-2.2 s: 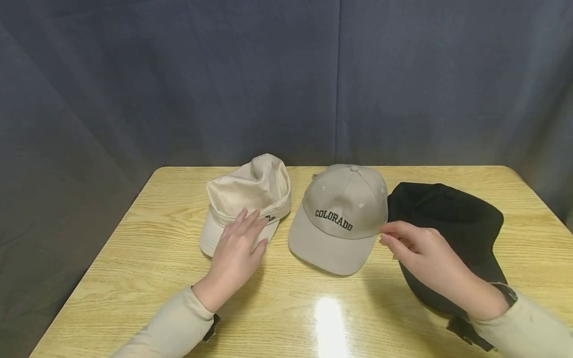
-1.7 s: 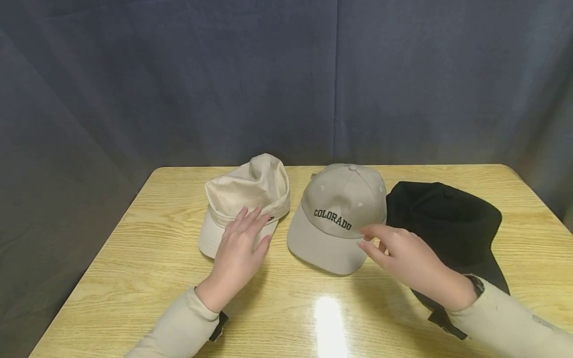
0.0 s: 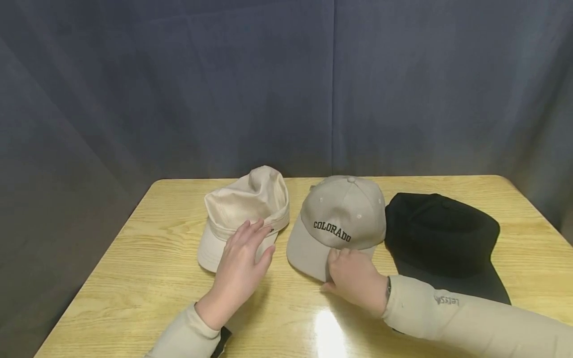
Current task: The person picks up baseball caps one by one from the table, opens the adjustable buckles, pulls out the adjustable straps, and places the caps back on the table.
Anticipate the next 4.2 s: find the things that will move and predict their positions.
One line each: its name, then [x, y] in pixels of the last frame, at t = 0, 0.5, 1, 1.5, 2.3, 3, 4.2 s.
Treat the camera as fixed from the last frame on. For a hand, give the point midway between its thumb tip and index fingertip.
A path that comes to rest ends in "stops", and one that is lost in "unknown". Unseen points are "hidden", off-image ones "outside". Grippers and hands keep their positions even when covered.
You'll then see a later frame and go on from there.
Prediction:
gray-beige COLORADO baseball cap: [338, 228] [339, 224] [345, 211] [349, 204] [361, 198] [360, 195] [350, 202]
right hand: [330, 272] [330, 257] [353, 249] [378, 219] [404, 209] [407, 208] [404, 220]

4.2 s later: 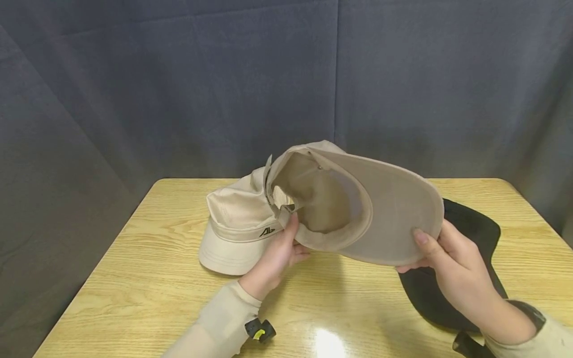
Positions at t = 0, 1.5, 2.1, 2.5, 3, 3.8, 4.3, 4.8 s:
gray-beige COLORADO baseball cap: [351, 203] [329, 208] [330, 213] [333, 217] [338, 226] [343, 229] [348, 229] [356, 239]
left hand: [301, 214] [258, 192] [266, 196] [275, 200] [288, 207] [297, 211] [319, 215] [326, 218]
right hand: [404, 222] [388, 228] [388, 206] [381, 203] [369, 205] [366, 200] [352, 197] [357, 189]

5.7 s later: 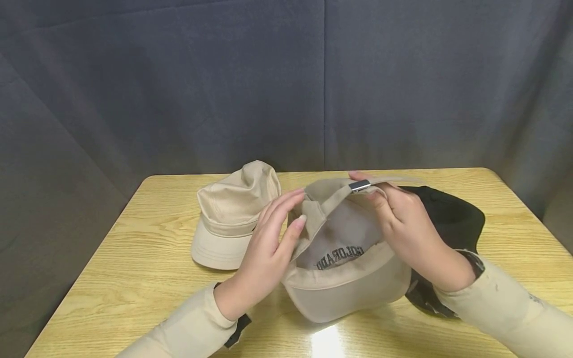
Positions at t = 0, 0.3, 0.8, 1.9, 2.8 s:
gray-beige COLORADO baseball cap: [346, 249] [346, 251] [344, 252] [343, 269] hidden
left hand: [305, 206] [312, 205] [328, 202] [343, 217] unknown
right hand: [355, 181] [352, 183] [349, 185] [347, 214] unknown

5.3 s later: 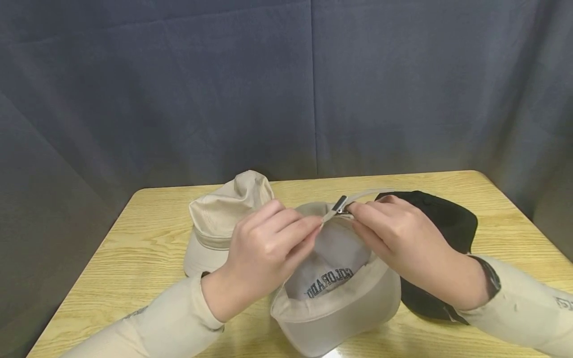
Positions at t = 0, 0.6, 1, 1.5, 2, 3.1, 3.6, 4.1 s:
gray-beige COLORADO baseball cap: [336, 276] [334, 281] [337, 283] [342, 282] [342, 283] [347, 285] stops
right hand: [349, 217] [351, 218] [355, 223] [354, 219] [359, 220] [368, 218] [368, 217] [373, 220]

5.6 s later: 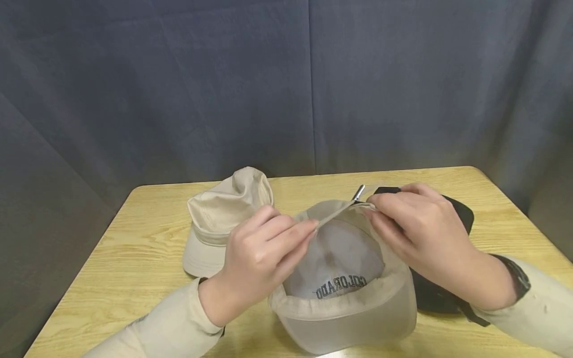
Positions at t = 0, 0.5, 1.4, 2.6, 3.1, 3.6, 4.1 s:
gray-beige COLORADO baseball cap: [343, 276] [349, 267] [353, 265] [360, 237] [362, 241] [360, 237] [341, 233]
left hand: [312, 224] [310, 219] [307, 224] [301, 219] [312, 230] [293, 232] [285, 219]
right hand: [373, 210] [386, 203] [388, 201] [387, 190] [391, 190] [400, 186] [393, 196]

